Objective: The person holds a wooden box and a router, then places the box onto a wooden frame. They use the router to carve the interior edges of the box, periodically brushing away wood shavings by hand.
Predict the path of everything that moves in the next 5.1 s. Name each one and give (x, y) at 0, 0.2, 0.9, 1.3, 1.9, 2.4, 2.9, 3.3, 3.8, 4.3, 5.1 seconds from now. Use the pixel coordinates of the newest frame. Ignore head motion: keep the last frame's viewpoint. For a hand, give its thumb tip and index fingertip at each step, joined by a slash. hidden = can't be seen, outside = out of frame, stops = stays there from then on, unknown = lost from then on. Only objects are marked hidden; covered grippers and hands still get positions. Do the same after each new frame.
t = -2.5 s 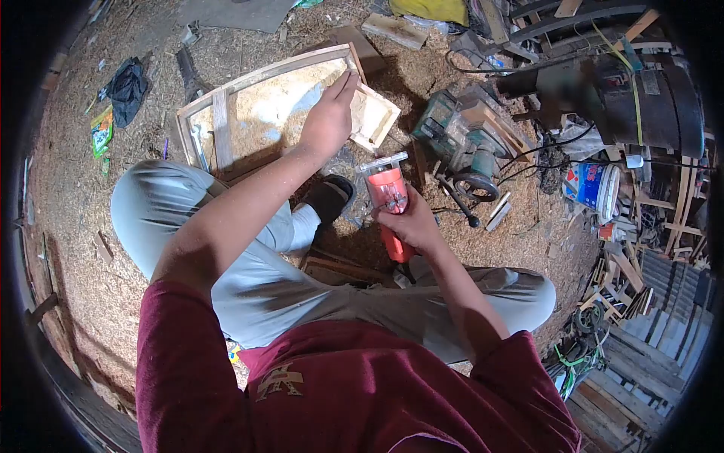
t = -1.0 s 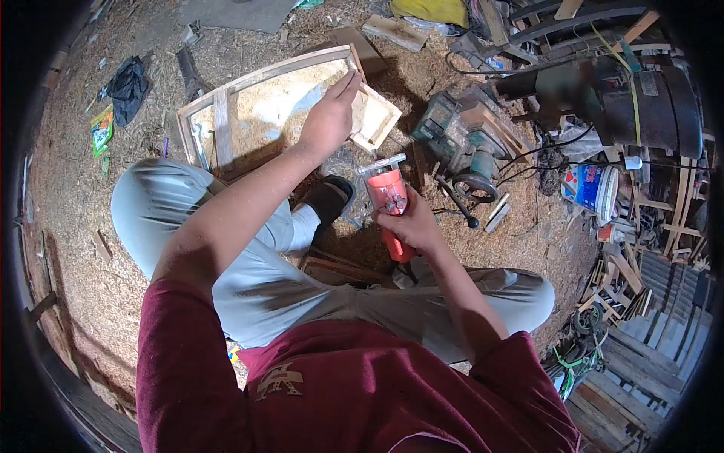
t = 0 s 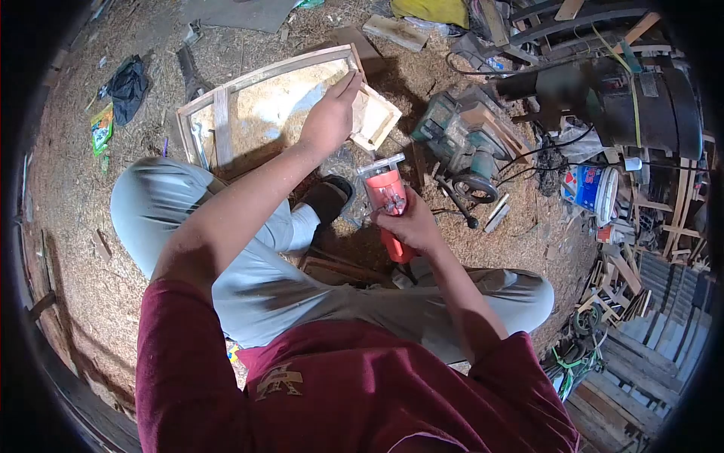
small square wooden box: (372, 118) (373, 118) (372, 119) (372, 119) (371, 114) (357, 98) (352, 103) stops
orange handheld trim router: (389, 206) (390, 206) (389, 206) (388, 206) (397, 216) (416, 230) (414, 231) (405, 239) (420, 223) (376, 254) (366, 176)
left hand: (343, 107)/(359, 73) (343, 105)/(359, 74) (345, 106)/(362, 77) (345, 105)/(365, 76) (341, 106)/(354, 72) (335, 94)/(335, 67) (335, 92)/(324, 89) (325, 89)/(319, 88) (296, 77)/(294, 83) (344, 108)/(323, 102) (315, 103)/(306, 98)
right hand: (375, 215)/(386, 198) (376, 215)/(386, 196) (375, 214)/(385, 197) (375, 216)/(385, 199) (382, 226)/(393, 210) (402, 236)/(413, 223) (399, 238)/(407, 226) (388, 248)/(399, 233) (400, 228)/(409, 210) (357, 251)/(368, 238) (345, 174)/(362, 163)

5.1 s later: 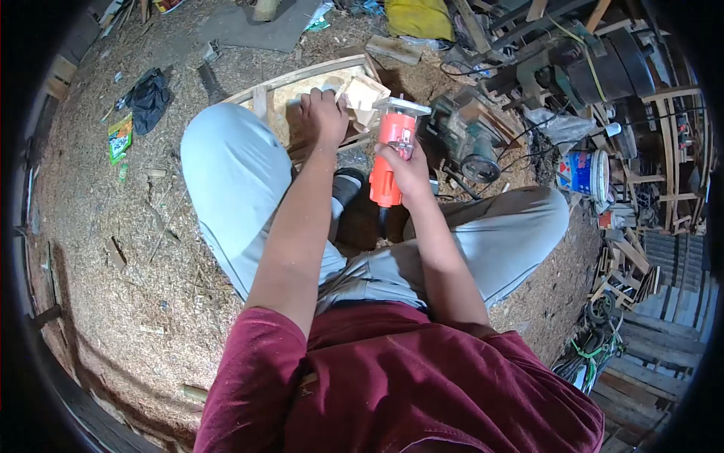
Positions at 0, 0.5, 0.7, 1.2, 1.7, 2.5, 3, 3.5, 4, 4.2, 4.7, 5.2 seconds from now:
small square wooden box: (363, 99) (363, 99) (363, 99) (376, 100) (392, 102) (369, 94) (397, 93) (401, 86) (394, 95) (395, 92) (405, 96) (410, 102)
orange handheld trim router: (394, 151) (387, 178) (391, 179) (407, 182) (411, 180) (436, 185) (440, 195) (449, 203) (440, 206) (436, 205) (427, 210) (421, 211)
left hand: (342, 101)/(333, 98) (339, 96)/(329, 92) (343, 97)/(332, 92) (362, 90)/(348, 89) (391, 92)/(382, 93) (347, 80)/(347, 80) (383, 66)/(379, 63) (391, 65)/(389, 60) (382, 74)/(376, 69) (382, 69)/(376, 59) (392, 74)/(386, 58) (395, 82)/(393, 64)
right hand: (377, 148)/(388, 142) (369, 176)/(381, 169) (373, 178)/(384, 170) (395, 182)/(401, 176) (402, 188)/(410, 170) (426, 202)/(429, 164) (433, 213)/(425, 180) (438, 224)/(437, 181) (431, 221)/(427, 185) (426, 222)/(424, 182) (418, 226)/(415, 187) (410, 228)/(408, 187)

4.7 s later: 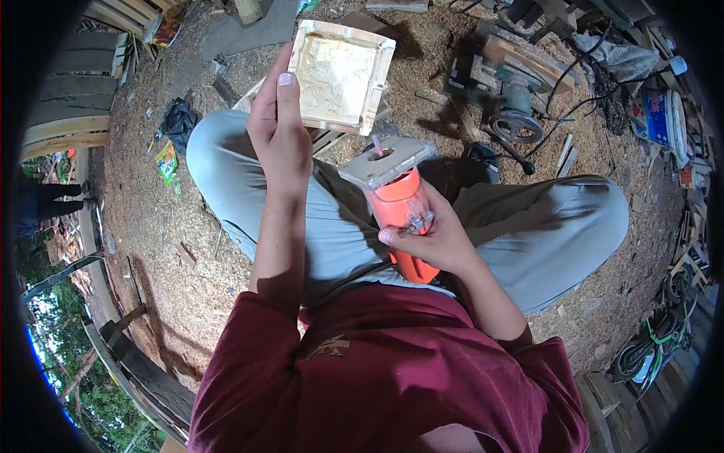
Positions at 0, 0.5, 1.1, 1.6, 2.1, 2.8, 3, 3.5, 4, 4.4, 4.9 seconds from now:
small square wooden box: (339, 77) (346, 81) (348, 83) (349, 85) stops
left hand: (285, 74)/(292, 49) (293, 81)/(297, 53) (301, 84)/(302, 56) unknown

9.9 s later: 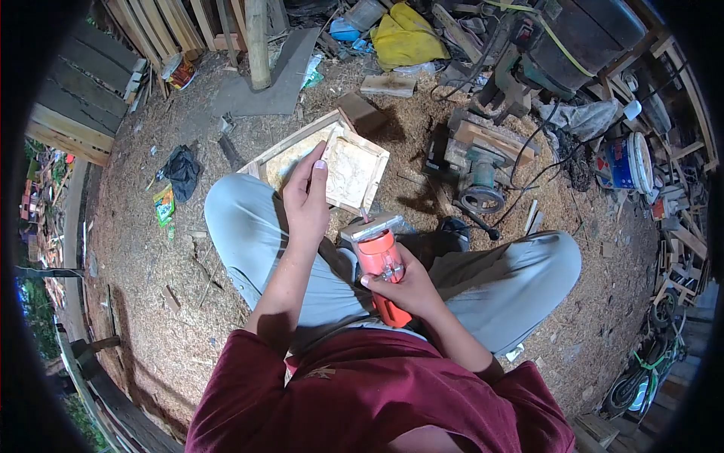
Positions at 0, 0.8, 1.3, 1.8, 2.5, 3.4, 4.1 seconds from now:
small square wooden box: (352, 171) (352, 171) (354, 170) (354, 170) (355, 171) (350, 168) (367, 168)
left hand: (321, 163)/(322, 145) (323, 164)/(323, 146) (324, 164)/(322, 146) (324, 164)/(323, 146) (326, 164)/(324, 145) (320, 162)/(319, 144) (343, 180)/(342, 148)

